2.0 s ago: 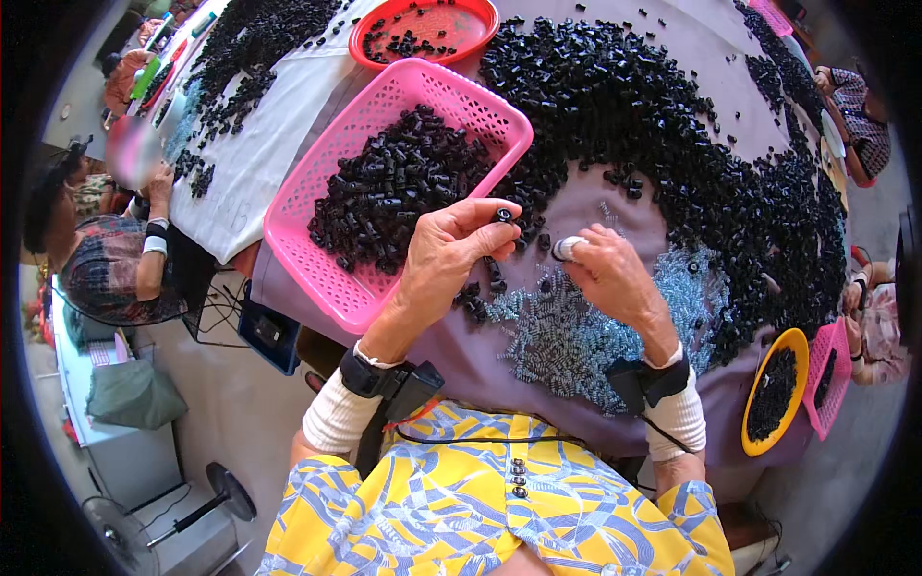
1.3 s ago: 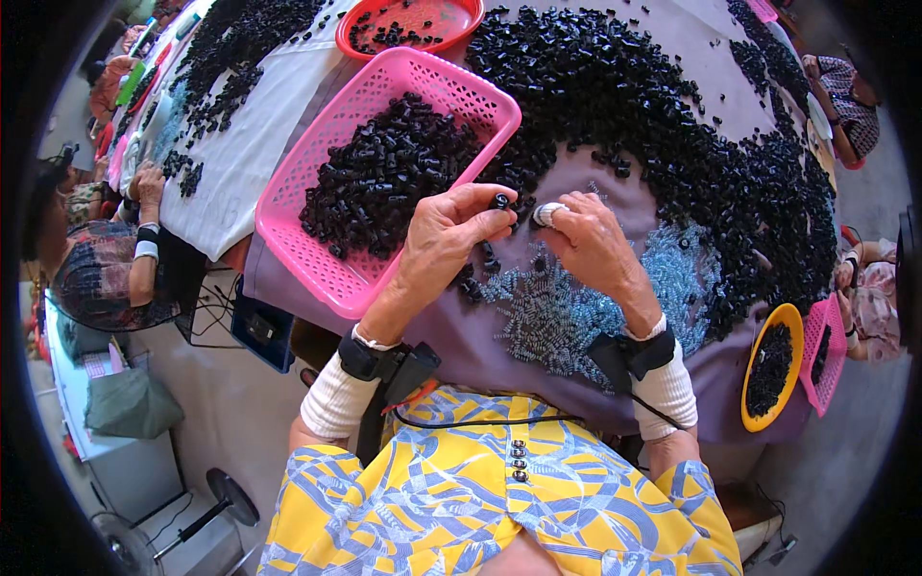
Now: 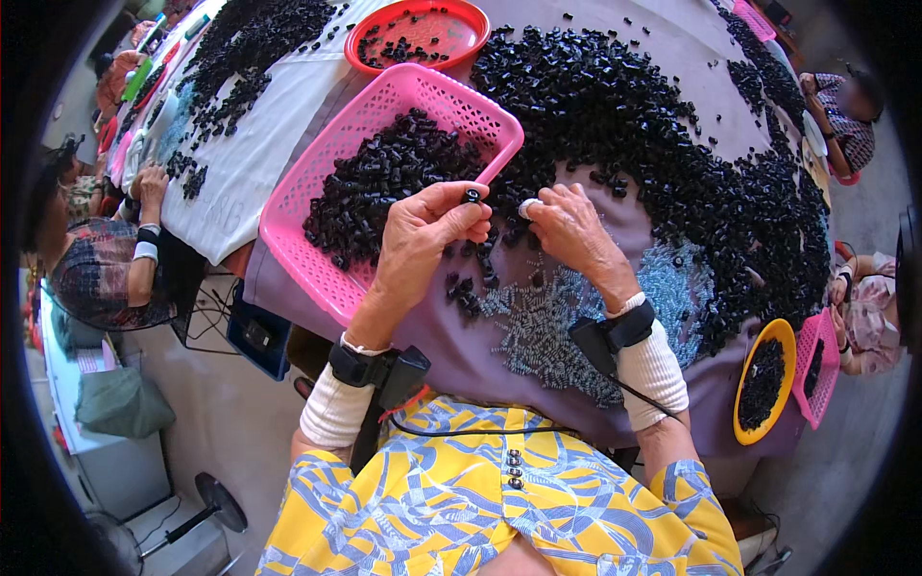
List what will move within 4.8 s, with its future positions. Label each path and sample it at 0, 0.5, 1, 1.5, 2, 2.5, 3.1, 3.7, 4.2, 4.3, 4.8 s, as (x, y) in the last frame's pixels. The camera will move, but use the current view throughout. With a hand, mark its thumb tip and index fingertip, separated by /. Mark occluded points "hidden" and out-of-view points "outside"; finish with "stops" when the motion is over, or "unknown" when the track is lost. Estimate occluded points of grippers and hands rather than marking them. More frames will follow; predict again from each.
black plastic socket body: (471, 197) (510, 205) (533, 212) (534, 208) (538, 201) (541, 202) (554, 211) stops
small black plastic cap: hidden (555, 219) (551, 218) (550, 218) (557, 215) (565, 211) (570, 209) (570, 209) (572, 208) (577, 207) (568, 208)
left hand: (475, 206)/(482, 191) (513, 216)/(520, 202) (539, 221)/(545, 210) (539, 213)/(548, 202) (547, 209)/(552, 196) (550, 212)/(555, 198) (556, 222)/(558, 201) stops
right hand: (538, 221)/(534, 216) (553, 232)/(562, 222) (553, 231)/(564, 218) (551, 233)/(562, 217) (561, 226)/(569, 224) (568, 223)/(578, 213) stops

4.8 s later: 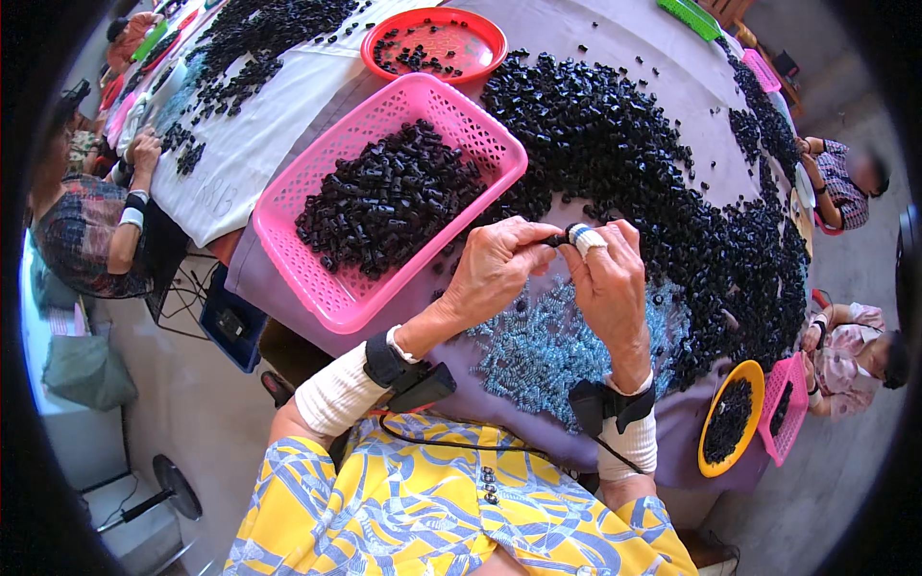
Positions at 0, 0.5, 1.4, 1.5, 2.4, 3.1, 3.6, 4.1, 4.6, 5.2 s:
right hand: (565, 248)/(575, 240) (568, 251)/(576, 245) (570, 252)/(577, 246) (570, 253)/(577, 248) (563, 253)/(570, 248) (561, 254)/(564, 249) (560, 256)/(564, 249) (556, 257)/(563, 253) (548, 256)/(566, 247) (547, 263)/(568, 257)

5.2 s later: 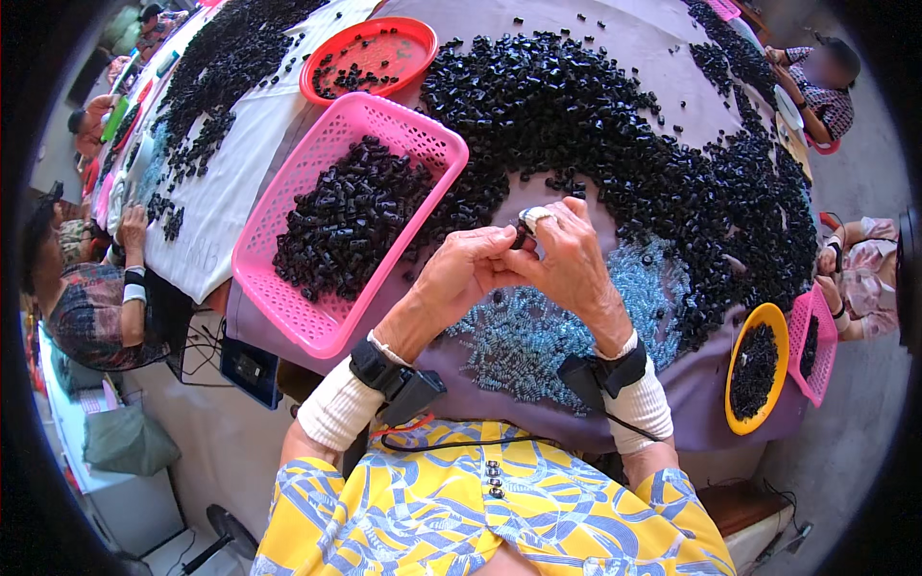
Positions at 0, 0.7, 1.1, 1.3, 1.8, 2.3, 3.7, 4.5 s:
black plastic socket body: (517, 238) (527, 239) (512, 234) (504, 227) (461, 214) (420, 196) stops
left hand: (501, 233)/(521, 240) (515, 236)/(526, 243) (507, 242)/(513, 237) (506, 243)/(510, 236) (460, 218)/(469, 209) (419, 202)/(427, 189) stops
right hand: (509, 250)/(530, 239) (514, 248)/(535, 240) (521, 248)/(530, 241) (521, 232)/(527, 232) (530, 233)/(537, 228) (510, 227)/(495, 210) (537, 209)/(528, 203) (525, 231)/(527, 223)

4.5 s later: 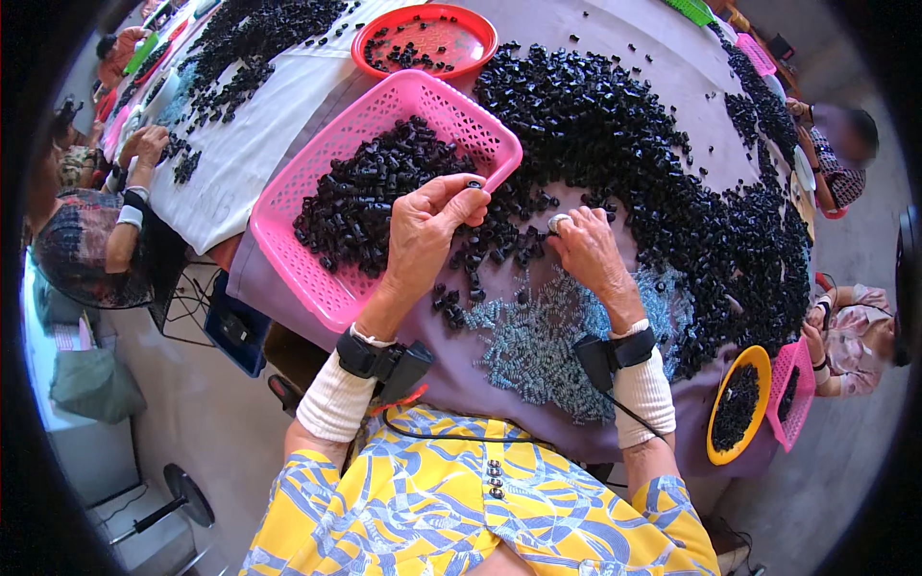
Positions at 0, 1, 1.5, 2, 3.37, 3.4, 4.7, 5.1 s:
black plastic socket body: (474, 186) (556, 218) (563, 223) (565, 230) (569, 243) stops
small black plastic cap: hidden (571, 221) (583, 220) (577, 229) (579, 243) (579, 244) (578, 243) (570, 242)
left hand: (475, 191)/(481, 181) (556, 226)/(563, 216) (561, 230)/(569, 219) (558, 241)/(564, 223) (554, 251)/(569, 235) (554, 252)/(569, 237) (557, 253)/(568, 238) (545, 250)/(560, 238)
right hand: (553, 240)/(556, 233) (575, 231)/(577, 225) (583, 228)/(596, 218) (579, 239)/(590, 227) (585, 258)/(586, 245) (586, 258)/(587, 245) (577, 254)/(582, 248) (571, 254)/(575, 253)

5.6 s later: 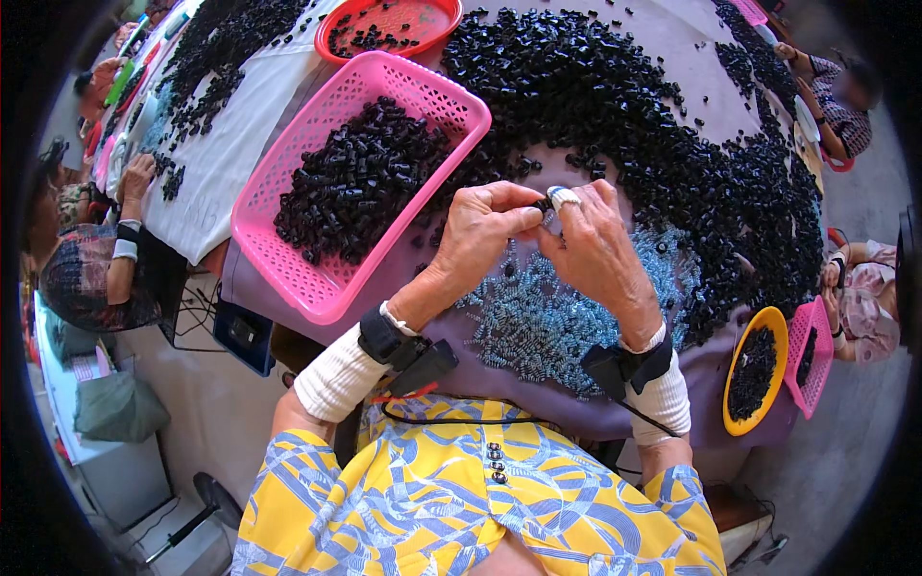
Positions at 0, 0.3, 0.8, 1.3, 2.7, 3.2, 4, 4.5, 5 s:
black plastic socket body: (543, 206) (552, 203) (555, 211) (552, 218) (533, 225) (527, 224) hidden hidden hidden
small black plastic cap: (550, 202) (558, 195) (559, 203) (558, 208) (537, 218) (531, 216) hidden hidden hidden
left hand: (537, 213)/(543, 203) (540, 201)/(546, 196) (540, 207)/(549, 216) (533, 209)/(549, 232) (463, 565)/(518, 547) outside outside outside outside
right hand: (542, 225)/(556, 212) (542, 214)/(563, 205) (535, 227)/(559, 215) (541, 225)/(564, 222) (511, 241)/(546, 235) (504, 241)/(544, 238) (539, 204)/(562, 193) (608, 226)/(625, 228) (581, 219)/(594, 211)

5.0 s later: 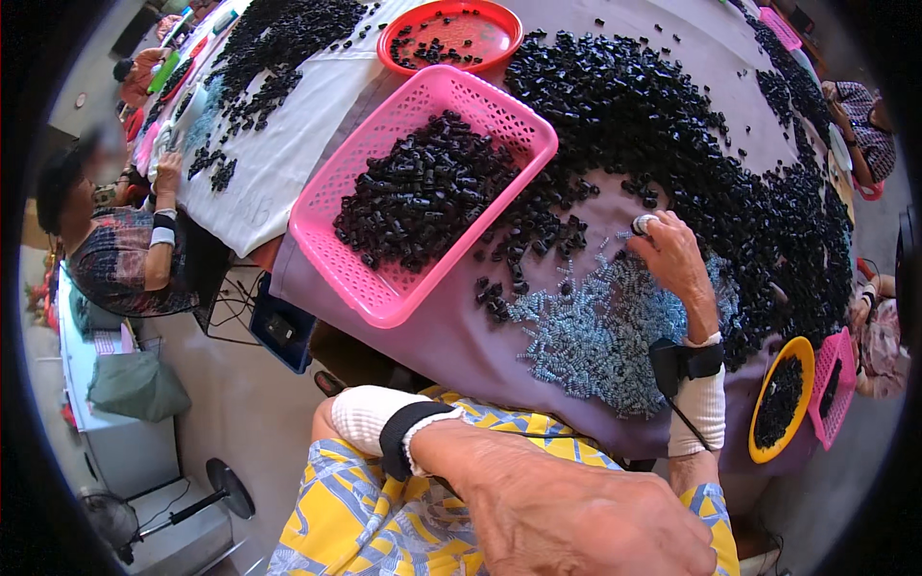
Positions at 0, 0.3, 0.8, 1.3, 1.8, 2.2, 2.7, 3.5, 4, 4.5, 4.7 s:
left hand: outside outside (636, 555)/(677, 513) (460, 183)/(476, 236) (475, 186)/(492, 233) (554, 224)/(561, 214) (559, 235)/(552, 222) (554, 239)/(557, 232) (571, 218)/(574, 212) (540, 227)/(547, 224) (542, 233)/(548, 231)
right hand: (633, 242)/(645, 236) (631, 232)/(648, 229) (631, 228)/(648, 225) (612, 200)/(620, 195) (605, 222)/(606, 212) (626, 247)/(630, 235) (606, 245)/(610, 238) (602, 215)/(597, 204) (612, 232)/(613, 215) (564, 271)/(562, 268) (563, 271)/(562, 264)

